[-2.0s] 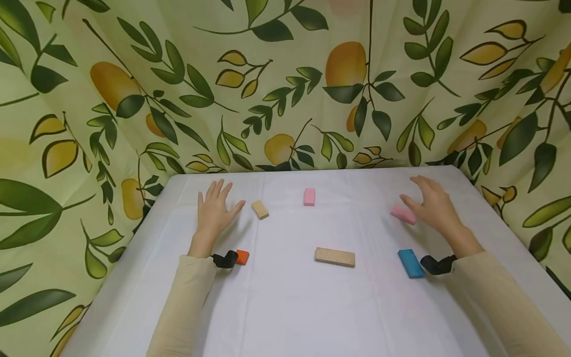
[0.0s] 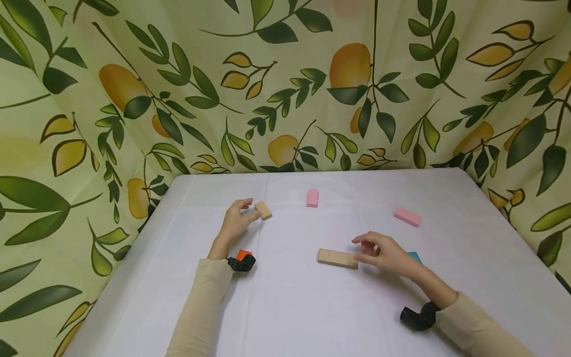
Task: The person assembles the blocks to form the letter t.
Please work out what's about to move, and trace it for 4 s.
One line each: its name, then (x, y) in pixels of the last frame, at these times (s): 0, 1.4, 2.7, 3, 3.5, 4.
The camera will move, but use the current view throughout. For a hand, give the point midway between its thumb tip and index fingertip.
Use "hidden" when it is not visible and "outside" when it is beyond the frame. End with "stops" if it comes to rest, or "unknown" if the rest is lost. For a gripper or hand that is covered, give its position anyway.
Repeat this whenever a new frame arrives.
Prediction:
long wooden block: (337, 258) (338, 258) (334, 253) (332, 249) (330, 247) (329, 244)
left hand: (257, 207) (261, 212) (261, 212) (263, 212) (264, 213) (270, 214)
right hand: (359, 254) (352, 266) (348, 261) (346, 258) (342, 256) (342, 253)

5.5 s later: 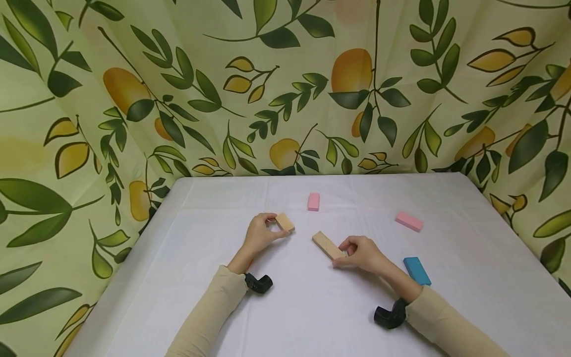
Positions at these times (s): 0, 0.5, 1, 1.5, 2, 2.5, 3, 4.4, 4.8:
short wooden block: (285, 222) (286, 225) (289, 226) (294, 226) stops
left hand: (285, 226) (287, 229) (290, 230) (294, 231) (297, 230) (297, 230) (296, 230) (293, 225) (293, 225)
right hand: (340, 260) (341, 254) (338, 250) (334, 247) (333, 248) (334, 250) (332, 249) (327, 251) (327, 251)

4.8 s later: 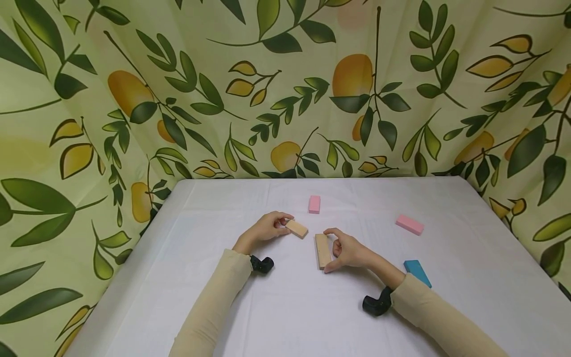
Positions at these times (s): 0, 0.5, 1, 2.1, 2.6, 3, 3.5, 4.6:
short wooden block: (297, 228) (297, 229) (297, 228) (301, 227) (303, 227) (304, 228) (307, 228) (310, 230)
left hand: (294, 227) (293, 230) (293, 230) (296, 230) (298, 229) (300, 229) (303, 230) (306, 232)

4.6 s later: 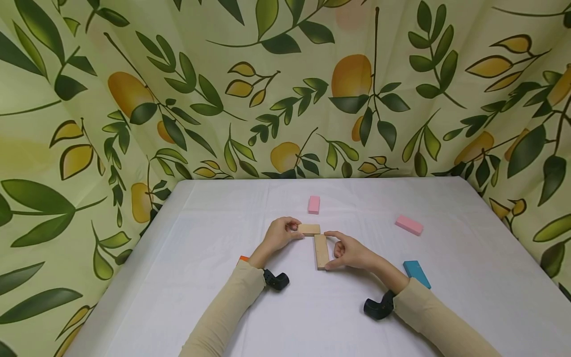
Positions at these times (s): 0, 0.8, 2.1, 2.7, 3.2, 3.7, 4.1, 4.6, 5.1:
left hand: (305, 232) (305, 234) (301, 233) (305, 236) (310, 241) (319, 249) (322, 252) unknown
right hand: (328, 252) (327, 252) (332, 248) (341, 247) (349, 248) (360, 244) (368, 239) (378, 237) (390, 233)

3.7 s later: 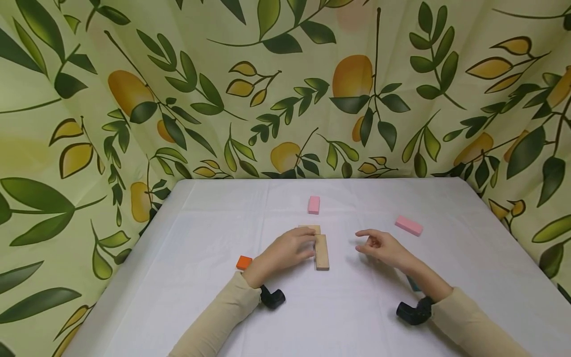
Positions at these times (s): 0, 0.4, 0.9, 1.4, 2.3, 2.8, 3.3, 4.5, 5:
right hand: (360, 244) (368, 240) (378, 238) (390, 233) (409, 226) (416, 226) (423, 228) stops

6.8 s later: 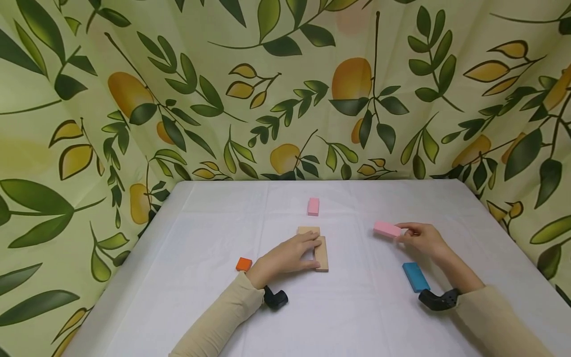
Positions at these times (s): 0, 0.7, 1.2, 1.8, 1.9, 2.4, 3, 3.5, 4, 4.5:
pink block: (387, 230) (379, 231) (373, 232) (364, 231) (363, 231) (356, 231) (351, 231) (346, 232) (342, 232) (339, 232)
right hand: (401, 235) (393, 236) (386, 236) (376, 235) (375, 235) (368, 234) (363, 234) (357, 236) (353, 236) (351, 234)

